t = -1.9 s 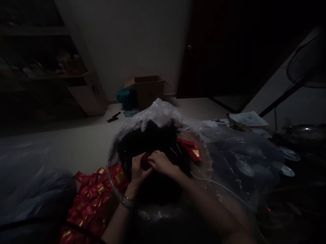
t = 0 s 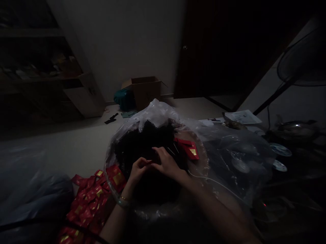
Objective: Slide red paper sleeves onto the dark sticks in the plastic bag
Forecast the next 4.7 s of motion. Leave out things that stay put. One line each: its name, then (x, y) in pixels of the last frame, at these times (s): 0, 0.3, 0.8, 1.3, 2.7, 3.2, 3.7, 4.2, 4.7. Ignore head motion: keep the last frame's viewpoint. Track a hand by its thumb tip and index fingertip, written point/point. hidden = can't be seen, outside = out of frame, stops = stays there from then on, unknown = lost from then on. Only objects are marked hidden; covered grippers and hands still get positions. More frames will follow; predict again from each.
red foil pouch with gold label: (150, 163) (152, 162) (151, 167) (153, 173) (149, 163) (151, 164) (149, 163) (147, 160) (149, 165)
left hand: (150, 165)/(147, 164) (151, 163)/(149, 160) (154, 162)/(154, 159) (157, 174)/(158, 165) (157, 167)/(154, 160) (157, 169)/(154, 165) (156, 167)/(154, 161) (154, 164)/(148, 153) (148, 160)/(147, 156)
right hand: (152, 164)/(150, 155) (153, 161)/(152, 160) (153, 155)/(153, 155) (158, 157)/(153, 159) (154, 160)/(149, 158) (156, 164)/(150, 161) (158, 155)/(152, 156) (157, 151)/(153, 148) (152, 161)/(150, 160)

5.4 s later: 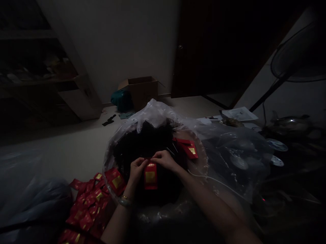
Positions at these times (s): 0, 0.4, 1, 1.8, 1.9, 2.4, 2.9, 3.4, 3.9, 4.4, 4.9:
red foil pouch with gold label: (151, 175) (148, 168) (147, 168) (146, 168) (148, 169) (149, 172) (149, 172) (149, 172) (150, 175) (149, 177) (149, 174)
black handheld heat sealer with white cord: (173, 150) (173, 150) (173, 152) (160, 153) (158, 154) (152, 159) (154, 160) (153, 159) (155, 161) (156, 161) (158, 160)
left hand: (148, 160)/(148, 161) (153, 164)/(153, 162) (154, 164)/(152, 161) (154, 165)/(153, 162) (154, 166)/(153, 164) (157, 170)/(156, 166) (156, 169)/(155, 166) (157, 170)/(156, 167) (150, 159)/(151, 158) (152, 161)/(151, 157) (149, 159)/(149, 161)
right hand: (151, 160)/(151, 160) (162, 154)/(161, 149) (174, 155)/(175, 146) (161, 161)/(160, 150) (159, 161)/(157, 152) (156, 164)/(153, 162) (156, 167)/(153, 160) (156, 164)/(153, 161) (156, 165)/(153, 162) (154, 164)/(153, 163) (157, 158)/(158, 156)

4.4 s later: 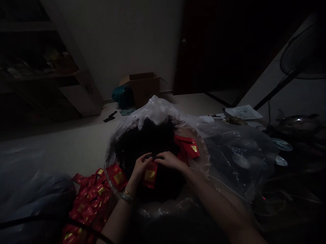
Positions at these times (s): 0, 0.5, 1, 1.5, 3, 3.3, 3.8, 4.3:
red foil pouch with gold label: (150, 174) (150, 171) (154, 174) (115, 164) stops
left hand: (153, 158)/(152, 154) (150, 156)/(150, 158) (148, 154)/(150, 161) (138, 151)/(148, 152) (151, 159)/(153, 156) (150, 158)/(152, 156) (148, 156)/(149, 154) (147, 155)/(147, 151)
right hand: (155, 161)/(154, 160) (158, 156)/(159, 153) (152, 156)/(154, 158) (167, 142)/(164, 139) (155, 153)/(157, 151) (158, 153)/(157, 150) (156, 153)/(153, 145) (154, 152)/(156, 155)

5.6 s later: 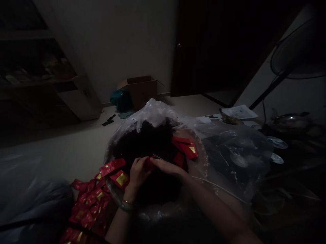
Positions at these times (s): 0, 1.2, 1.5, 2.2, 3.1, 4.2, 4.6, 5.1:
red foil pouch with gold label: (148, 164) (141, 164) (142, 164) (143, 163) (145, 157) (143, 155) stops
left hand: (149, 168)/(149, 158) (145, 163)/(138, 157) (143, 168)/(141, 157) (141, 162)/(144, 159) (147, 162)/(150, 162) (143, 154)/(146, 155) (143, 156)/(142, 156) (138, 157)/(141, 157)

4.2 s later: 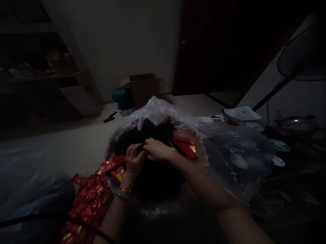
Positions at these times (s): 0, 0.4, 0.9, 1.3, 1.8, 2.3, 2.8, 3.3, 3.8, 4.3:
red foil pouch with gold label: (143, 152) (143, 156) (142, 154) (142, 154) (145, 153) (146, 152) (144, 153) (144, 153) (150, 162) (149, 159)
left hand: (144, 152)/(146, 153) (143, 154)/(143, 154) (138, 154)/(142, 154) (138, 155)/(141, 157) (142, 156)/(147, 155) (143, 155)/(147, 154) (142, 155)/(146, 154) (148, 156)/(147, 149) (150, 155)/(152, 154) (156, 166)/(155, 159)
right hand: (147, 154)/(146, 153) (150, 158)/(148, 157) (158, 157)/(151, 150) (151, 182)/(143, 173) (156, 150)/(151, 148) (148, 146)/(143, 142) (152, 148)/(147, 142) (149, 155)/(146, 154) (150, 152)/(154, 154) (153, 162)/(154, 163)

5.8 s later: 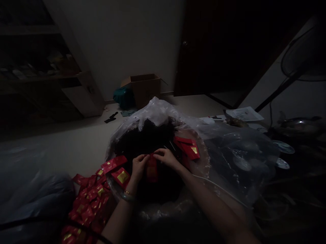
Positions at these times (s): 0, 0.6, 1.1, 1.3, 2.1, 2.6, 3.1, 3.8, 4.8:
black handheld heat sealer with white cord: (171, 148) (171, 148) (171, 148) (170, 149) (153, 156) (152, 155) (153, 157) (152, 156) hidden
left hand: (150, 156)/(150, 157) (150, 155)/(152, 156) (157, 162)/(156, 161) (155, 159)/(155, 158) (158, 164)/(157, 161) (158, 165)/(156, 160) (158, 164)/(156, 160) (158, 165)/(155, 161) (149, 155)/(150, 160)
right hand: (152, 156)/(152, 155) (151, 158)/(151, 157) (159, 151)/(158, 150) (171, 154)/(173, 142) (155, 162)/(151, 156) (155, 159)/(153, 159) (155, 163)/(152, 155) (154, 159)/(152, 157) (150, 155)/(151, 157)

